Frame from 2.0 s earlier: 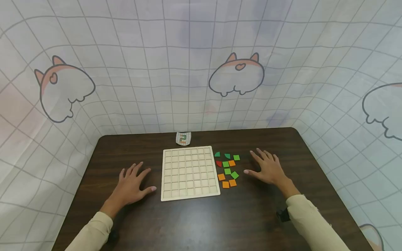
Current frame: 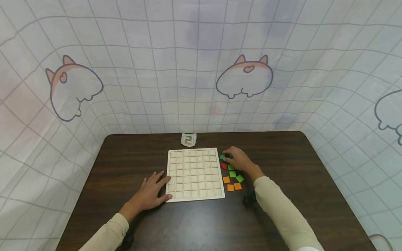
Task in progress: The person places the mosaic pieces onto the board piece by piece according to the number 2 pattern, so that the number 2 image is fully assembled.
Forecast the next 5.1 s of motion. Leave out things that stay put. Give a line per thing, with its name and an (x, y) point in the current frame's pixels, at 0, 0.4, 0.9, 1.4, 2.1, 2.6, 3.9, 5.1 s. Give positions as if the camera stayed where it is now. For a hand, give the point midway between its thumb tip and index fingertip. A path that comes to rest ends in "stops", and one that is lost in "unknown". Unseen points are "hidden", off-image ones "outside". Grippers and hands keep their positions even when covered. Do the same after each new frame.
dark green quarter-circle tile: (222, 157) (222, 158) (223, 158) (223, 157) (224, 157) (226, 158) (216, 157) (201, 157)
right hand: (222, 155) (220, 156) (220, 156) (220, 156) (220, 156) (221, 158) (213, 156) (200, 156)

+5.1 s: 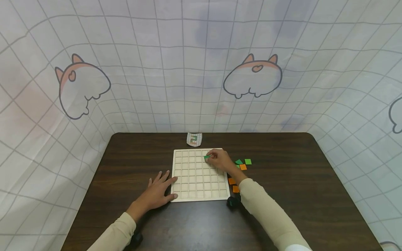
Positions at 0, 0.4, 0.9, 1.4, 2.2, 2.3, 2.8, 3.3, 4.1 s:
right hand: (206, 156) (205, 157) (204, 158) (204, 158) (206, 159) (207, 159) (223, 159) (246, 158) (247, 161)

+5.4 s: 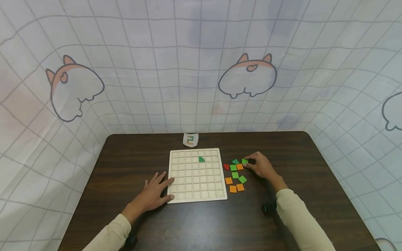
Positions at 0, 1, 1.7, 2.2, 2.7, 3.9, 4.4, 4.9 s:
light green square tile: (245, 162) (246, 163) (246, 163) (244, 164) (238, 164) (215, 160) (209, 158) (203, 158)
right hand: (242, 160) (243, 162) (242, 163) (241, 163) (236, 164) (214, 160) (207, 157) (202, 157)

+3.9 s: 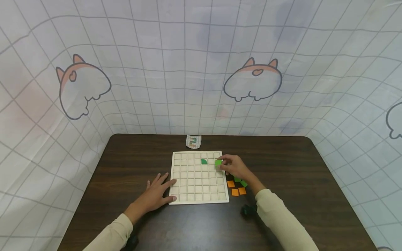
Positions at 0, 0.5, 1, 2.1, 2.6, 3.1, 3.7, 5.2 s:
light green square tile: (218, 162) (211, 161) (206, 160) (198, 160) stops
right hand: (217, 162) (210, 159) (204, 159) (197, 159) (196, 160) (196, 160) (196, 160) (236, 166)

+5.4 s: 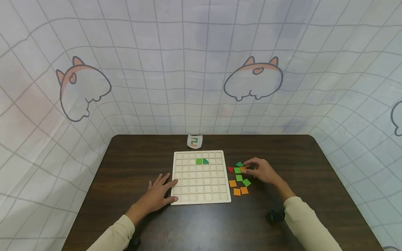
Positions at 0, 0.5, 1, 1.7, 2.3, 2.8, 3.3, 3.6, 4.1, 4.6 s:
orange square tile: (243, 169) (243, 169) (243, 170) (243, 171) (244, 171) (245, 168) (243, 167) (240, 167) (233, 167) (227, 167)
right hand: (241, 167) (241, 169) (240, 168) (241, 170) (241, 169) (241, 167) (239, 167) (236, 166) (229, 167) (224, 167)

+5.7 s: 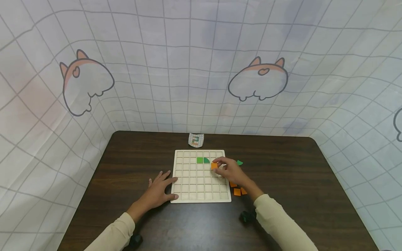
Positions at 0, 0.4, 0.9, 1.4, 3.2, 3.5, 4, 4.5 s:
orange square tile: (214, 166) (208, 164) (200, 161) (196, 160) (192, 160) stops
right hand: (212, 165) (207, 163) (199, 160) (195, 159) (192, 159) stops

